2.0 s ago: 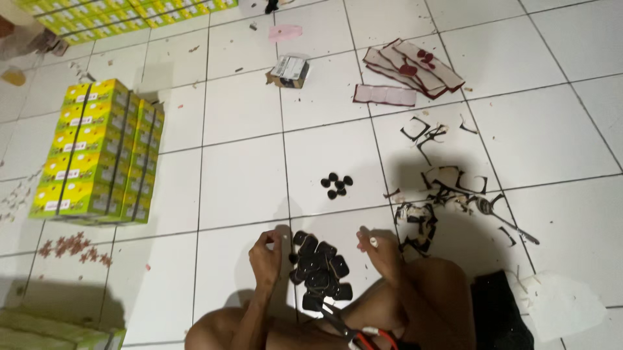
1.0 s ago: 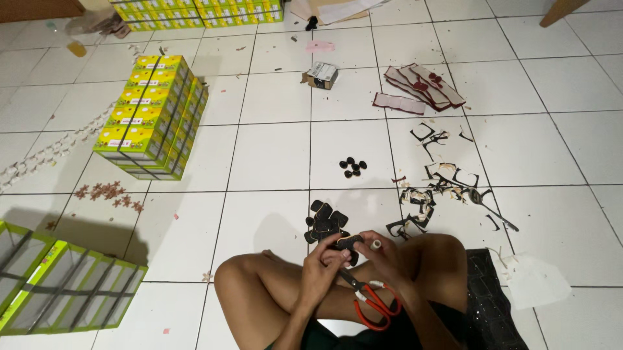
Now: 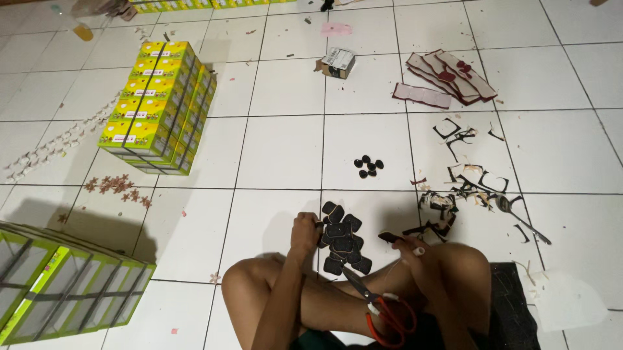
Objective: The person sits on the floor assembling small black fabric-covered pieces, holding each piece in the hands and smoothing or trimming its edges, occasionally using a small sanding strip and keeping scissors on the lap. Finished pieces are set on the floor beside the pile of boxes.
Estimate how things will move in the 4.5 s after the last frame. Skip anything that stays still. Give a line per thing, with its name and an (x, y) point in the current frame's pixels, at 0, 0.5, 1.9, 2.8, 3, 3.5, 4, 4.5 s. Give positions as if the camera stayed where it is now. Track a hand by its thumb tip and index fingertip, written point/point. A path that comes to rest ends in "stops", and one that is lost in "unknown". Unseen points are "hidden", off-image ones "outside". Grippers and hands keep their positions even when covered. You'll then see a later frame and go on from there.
small white thread spool: (419, 252) (412, 235) (400, 274) (404, 300) (400, 308) (398, 289) (389, 292) (383, 293)
black fabric bow: (320, 225) (344, 193) (356, 174) stops
black fabric piece with tan backing: (390, 238) (385, 224) (364, 246) (359, 284) (356, 289) (361, 276) (350, 282) (341, 280)
left hand: (325, 218)/(320, 211) (348, 181)/(344, 179) (354, 257)/(356, 246) (352, 290)/(335, 279) (353, 296)/(340, 278) (354, 284)/(355, 274) (347, 284)/(346, 279) (341, 279)/(334, 273)
right hand: (393, 235)/(388, 236) (388, 222)/(385, 228) (374, 255)/(376, 244) (371, 296)/(373, 273) (368, 298)/(372, 286) (369, 282)/(368, 280) (359, 284)/(359, 275) (354, 283)/(351, 269)

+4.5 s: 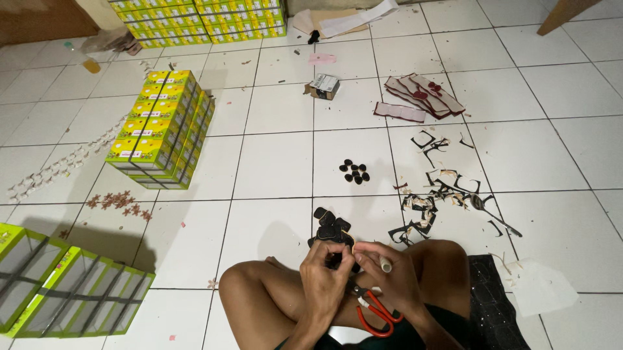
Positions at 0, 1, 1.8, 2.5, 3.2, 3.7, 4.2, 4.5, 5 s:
small white thread spool: (386, 264) (385, 248) (359, 266) (371, 283) (373, 260) (368, 265) (378, 255) (381, 256) (384, 256)
left hand: (348, 251)/(342, 247) (350, 254)/(349, 246) (340, 262)/(334, 254) (344, 281)/(344, 265) (342, 258)/(340, 254) (343, 253)/(334, 252) (349, 259)/(344, 254) (349, 260)/(345, 256) (351, 258)/(349, 251)
right hand: (360, 257)/(356, 247) (360, 246)/(357, 242) (341, 264)/(341, 248) (357, 269)/(352, 259) (353, 257)/(354, 246) (350, 259)/(352, 248) (358, 257)/(355, 255) (359, 257)/(356, 253) (362, 252)/(361, 249)

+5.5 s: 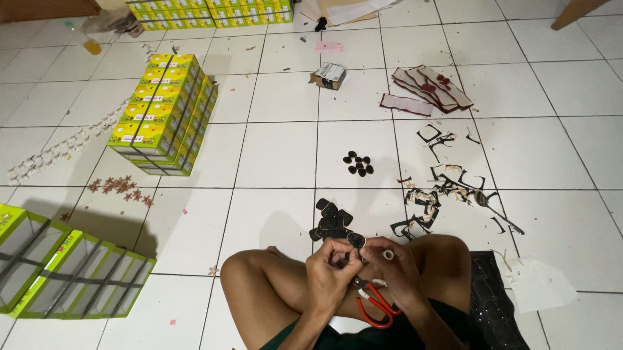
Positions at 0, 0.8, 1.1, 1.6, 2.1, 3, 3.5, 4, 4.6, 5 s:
small white thread spool: (387, 256) (390, 256) (384, 268) (392, 270) (387, 275) (411, 250) (398, 272) (411, 283) (410, 276) (398, 274)
black fabric piece with tan backing: (353, 246) (353, 255) (357, 260) (366, 258) (362, 262) (385, 257) (354, 224) (353, 224) (376, 249) (372, 245)
left hand: (358, 254)/(353, 251) (352, 264)/(347, 255) (361, 266)/(351, 257) (368, 271)/(366, 247) (361, 266)/(357, 254) (381, 263)/(381, 251) (344, 226)/(355, 227) (349, 231)/(354, 231) (377, 255)/(374, 248) (371, 252)/(367, 239)
right hand: (367, 252)/(364, 248) (369, 265)/(368, 239) (362, 270)/(360, 248) (368, 268)/(376, 253) (367, 270)/(368, 255) (390, 246)/(390, 240) (373, 259)/(374, 251) (384, 267)/(383, 257) (387, 279)/(386, 272) (380, 268)/(370, 250)

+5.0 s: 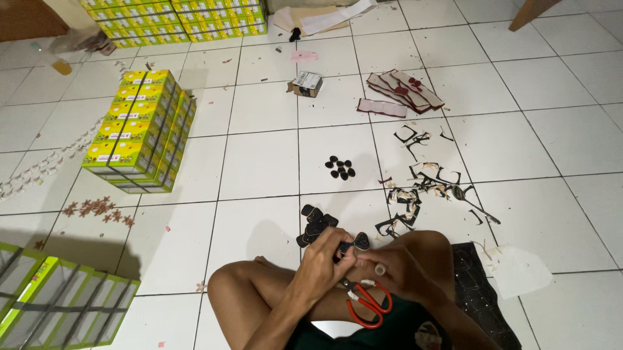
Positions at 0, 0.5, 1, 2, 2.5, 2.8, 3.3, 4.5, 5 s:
small white thread spool: (380, 269) (373, 282) (397, 243) (370, 266) (412, 253) (380, 254) (386, 239) (390, 241) (385, 247)
black fabric piece with tan backing: (353, 244) (342, 241) (379, 287) (351, 238) (347, 232) (351, 239) (344, 230) (356, 240) (357, 248)
left hand: (353, 250)/(348, 239) (342, 247)/(336, 240) (374, 285)/(382, 251) (351, 248)/(344, 216) (349, 238)/(339, 234) (355, 246)/(345, 238) (336, 234)/(345, 226) (351, 253)/(335, 222) (348, 251)/(349, 241)
right hand: (362, 266)/(352, 249) (354, 277)/(355, 259) (386, 244)/(384, 240) (363, 267)/(359, 258) (395, 247)/(389, 243) (364, 245)/(359, 244) (365, 235)/(361, 222) (369, 233)/(365, 234) (360, 241)/(357, 237)

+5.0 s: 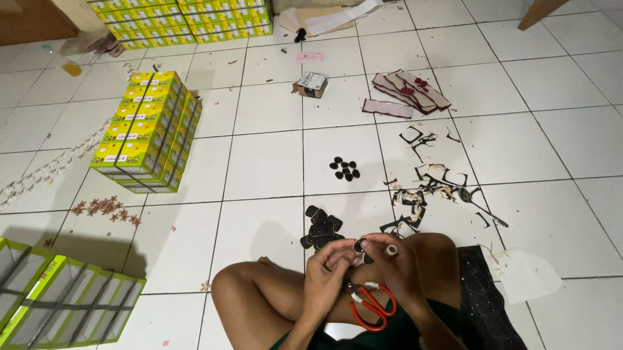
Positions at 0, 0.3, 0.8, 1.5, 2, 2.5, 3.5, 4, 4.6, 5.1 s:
small white thread spool: (391, 251) (391, 252) (384, 246) (384, 221) (373, 225) (362, 225) (384, 244) (391, 260) (393, 257) (377, 261)
black fabric piece with tan backing: (363, 251) (365, 255) (354, 236) (336, 161) stops
black fabric piece with tan backing: hidden hidden hidden hidden hidden hidden (351, 240) (353, 246) (352, 248) (346, 254)
left hand: (353, 255)/(355, 244) (352, 249)/(355, 245) (356, 236)/(352, 228) (347, 151)/(332, 152) (225, 243)/(215, 247) (205, 267)/(219, 265) (343, 244)/(341, 235) (342, 256)/(343, 248) (346, 256)/(333, 243) (347, 254)/(330, 242)
right hand: (366, 245)/(363, 240) (372, 243)/(366, 241) (367, 242)/(368, 231) (366, 213)/(367, 211) (359, 219)/(361, 217) (348, 223)/(351, 218) (363, 245)/(360, 236) (368, 257)/(370, 247) (368, 252)/(372, 247) (358, 262)/(358, 248)

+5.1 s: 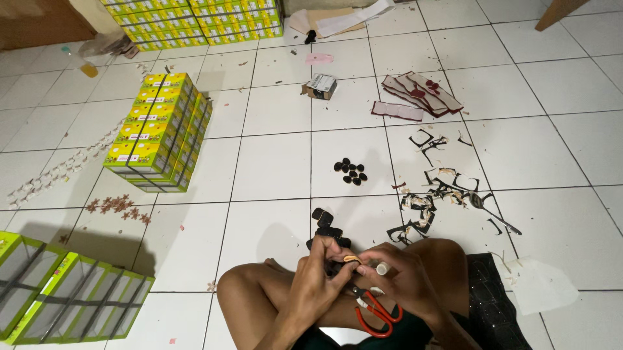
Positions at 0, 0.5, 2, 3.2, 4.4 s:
small white thread spool: (383, 268) (386, 258) (375, 254) (371, 266) (383, 263)
black fabric piece with tan backing: (351, 261) (357, 255) (347, 257) (349, 256) (355, 247)
left hand: (352, 261)/(335, 248) (352, 257)/(353, 249) (345, 257)/(344, 253) (346, 263)/(339, 254) (355, 258)/(354, 254)
right hand: (363, 269)/(364, 255) (366, 257)/(361, 255) (357, 260)/(354, 256) (354, 267)/(353, 244) (363, 256)/(370, 244)

